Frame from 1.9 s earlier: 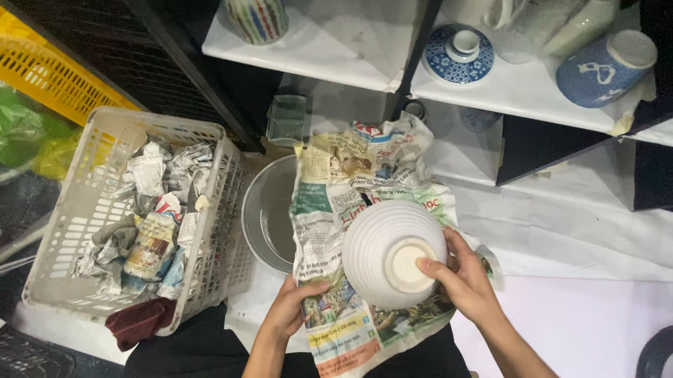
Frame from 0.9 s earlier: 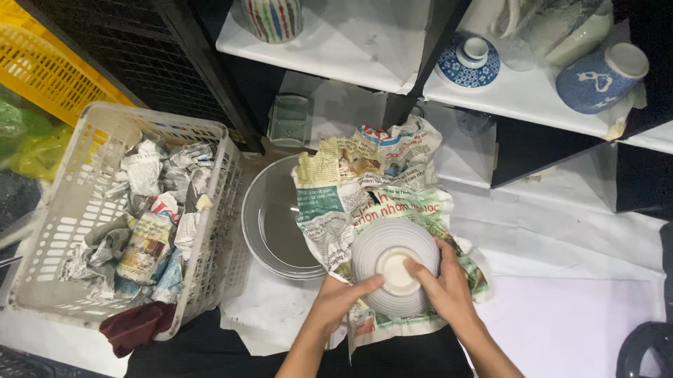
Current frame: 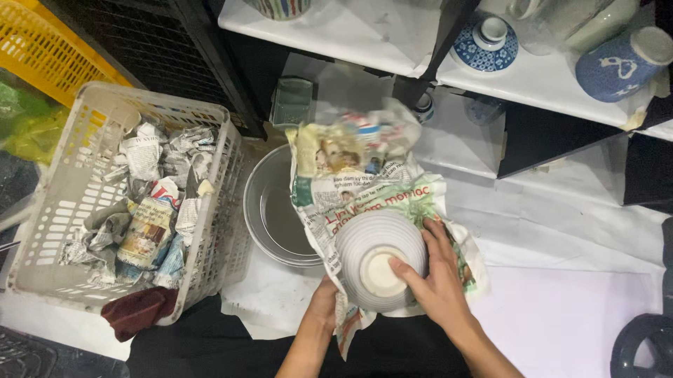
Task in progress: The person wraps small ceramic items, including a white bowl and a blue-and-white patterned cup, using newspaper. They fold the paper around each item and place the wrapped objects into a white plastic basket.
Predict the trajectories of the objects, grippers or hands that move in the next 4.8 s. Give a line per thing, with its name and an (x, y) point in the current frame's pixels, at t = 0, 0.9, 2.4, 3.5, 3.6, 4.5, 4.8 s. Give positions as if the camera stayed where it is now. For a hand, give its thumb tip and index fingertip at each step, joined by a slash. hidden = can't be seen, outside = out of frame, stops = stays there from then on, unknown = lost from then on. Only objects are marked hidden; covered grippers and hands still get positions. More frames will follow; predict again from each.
white ribbed ceramic bowl: (381, 260) (375, 257) (408, 271) (408, 275) (406, 271) (426, 307) (424, 311)
large newspaper sheet with red and green print: (373, 205) (367, 202) (395, 204) (390, 204) (387, 203) (396, 217) (394, 228)
left hand: (345, 275)/(358, 256) (338, 276)/(353, 258) (383, 274)/(351, 262) (372, 318)/(382, 285) (382, 316)/(382, 284) (419, 354)/(412, 283) (409, 373)/(401, 271)
right hand: (395, 262)/(424, 231) (462, 233)/(402, 233) (445, 276)/(474, 255) (442, 283)/(438, 277) (437, 285)/(438, 275) (449, 314)/(455, 281) (452, 313)/(457, 273)

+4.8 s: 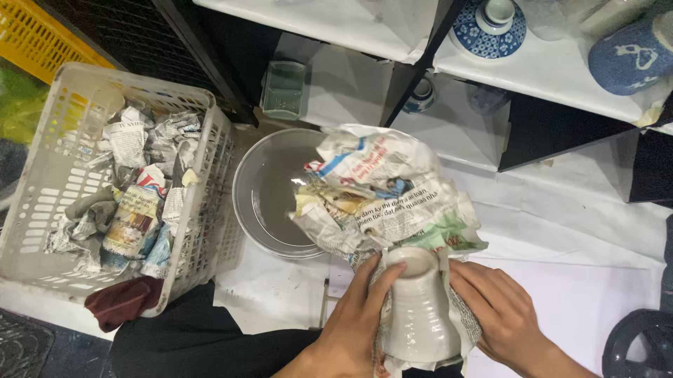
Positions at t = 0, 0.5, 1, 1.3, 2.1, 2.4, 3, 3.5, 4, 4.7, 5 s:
white ribbed ceramic bowl: (417, 308) (409, 284) (412, 261) (411, 251) hidden hidden hidden hidden hidden hidden hidden
large newspaper sheet with red and green print: (389, 220) (399, 240) (394, 231) (395, 231) (401, 240) (403, 236) (405, 237) (403, 243) (407, 251) (394, 254) (399, 253)
left hand: (400, 371)/(396, 265) (409, 319)/(375, 270) (372, 275)/(382, 264) (375, 252)/(380, 255) (376, 236)/(371, 220) (378, 222)/(375, 208) (377, 215)/(369, 205) (379, 225)/(377, 212) (386, 229)/(385, 216) (311, 252)/(329, 246) (347, 264)/(352, 262)
right hand: (447, 310)/(454, 269) (456, 294)/(443, 253) (459, 284)/(440, 237) (428, 270)/(416, 239) (424, 223)/(419, 215) (439, 195)/(433, 187) (427, 209)/(431, 171) (428, 213)/(413, 202) (425, 221)/(406, 193) (427, 229)/(412, 204) (433, 229)/(411, 201)

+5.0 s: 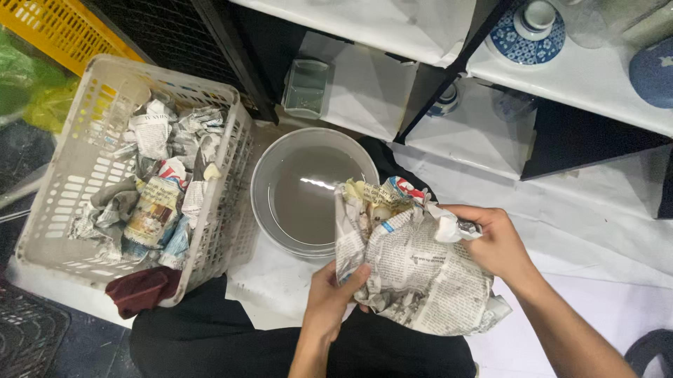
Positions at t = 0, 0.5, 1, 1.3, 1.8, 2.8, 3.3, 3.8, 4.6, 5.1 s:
large newspaper sheet with red and green print: (419, 260) (421, 258) (421, 259) (426, 257) (430, 261) (437, 270) (437, 275) (439, 280) (452, 291) (448, 297)
left hand: (367, 268)/(370, 266) (363, 265)/(354, 251) (367, 279)/(369, 265) (374, 253)/(366, 230) (386, 241)/(383, 217) (407, 234)/(416, 229) (411, 244)/(422, 197) (405, 238)/(430, 220) (425, 238)/(410, 222) (417, 261)/(407, 235)
right hand: (455, 238)/(433, 209) (454, 234)/(431, 205) (456, 235)/(434, 206) (456, 236)/(434, 205) (455, 236)/(434, 207) (445, 233)/(431, 208) (448, 239)/(424, 214) (431, 234)/(432, 215) (434, 252)/(433, 241) (477, 254)/(488, 190)

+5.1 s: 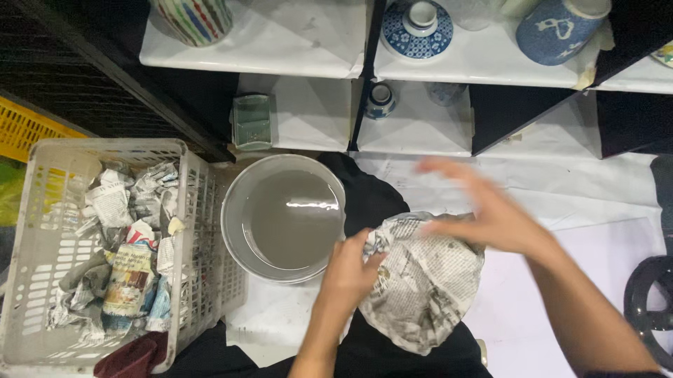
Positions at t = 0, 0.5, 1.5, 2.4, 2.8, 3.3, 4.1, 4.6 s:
large newspaper sheet with red and green print: (421, 279) (417, 279) (409, 282) (378, 294) (237, 284) (51, 234) (66, 210) (42, 216)
left hand: (384, 253)/(371, 230) (378, 268)/(367, 246) (382, 259)/(391, 229) (356, 268)/(359, 242) (224, 255)/(217, 229) (49, 230)/(56, 240) (102, 234)/(69, 230) (86, 233)/(51, 234)
right hand: (432, 232)/(428, 170) (440, 271)/(426, 234) (413, 247)/(402, 217) (378, 254)/(357, 231) (264, 236)/(252, 223) (89, 193)/(80, 184) (89, 181)/(69, 159) (82, 204)/(60, 171)

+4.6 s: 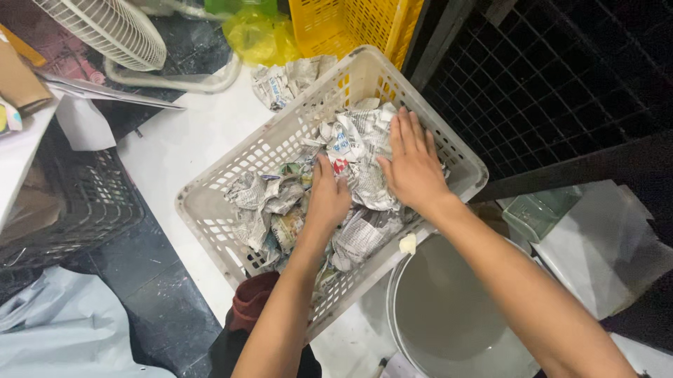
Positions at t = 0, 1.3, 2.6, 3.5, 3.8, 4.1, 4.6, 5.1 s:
large newspaper sheet with red and green print: (363, 155) (383, 132) stops
newspaper piece with blue headline: hidden (410, 230) (461, 293) (445, 296) (455, 299) (472, 289) (491, 289) (469, 278)
crumpled newspaper piece with small photo: hidden (300, 196) (352, 203) stops
left hand: (344, 173)/(319, 146) (275, 203)/(271, 185) (429, 312)/(432, 289) (422, 277)/(429, 266) (437, 298)/(436, 267) (453, 343)/(456, 300) (460, 320)/(463, 302) (460, 311)/(447, 270)
right hand: (378, 157)/(397, 115) (456, 238)/(460, 209) (510, 318)/(521, 311) (479, 337)/(488, 324) (508, 309)/(499, 291) (528, 301)/(526, 277) (522, 317)/(533, 265) (503, 306)/(491, 285)

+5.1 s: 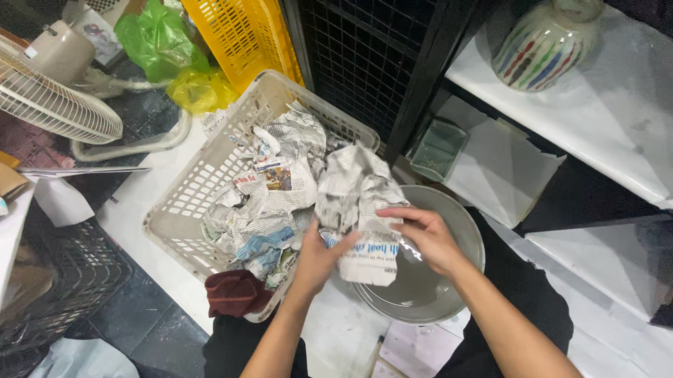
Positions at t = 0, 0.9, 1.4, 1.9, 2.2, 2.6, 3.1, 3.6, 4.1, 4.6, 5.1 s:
newspaper piece with blue headline: (360, 213) (362, 211) (374, 208) (389, 221) (445, 250) (606, 300) outside outside outside (618, 325) (455, 290)
blue-and-white patterned ceramic lid: hidden hidden hidden outside outside outside outside outside outside outside (470, 275)
left hand: (355, 237)/(342, 212) (367, 244)/(369, 226) (346, 234)/(360, 232) (366, 253)/(367, 239) (435, 282)/(427, 241) (571, 339)/(596, 308) outside/(670, 296) outside outside/(664, 235) (597, 343)/(597, 297) (452, 331)/(420, 237)
right hand: (392, 228)/(381, 216) (392, 221)/(390, 194) (422, 198)/(425, 195) (434, 247)/(430, 220) (496, 303)/(489, 258) outside outside outside outside outside (490, 304)/(501, 267)

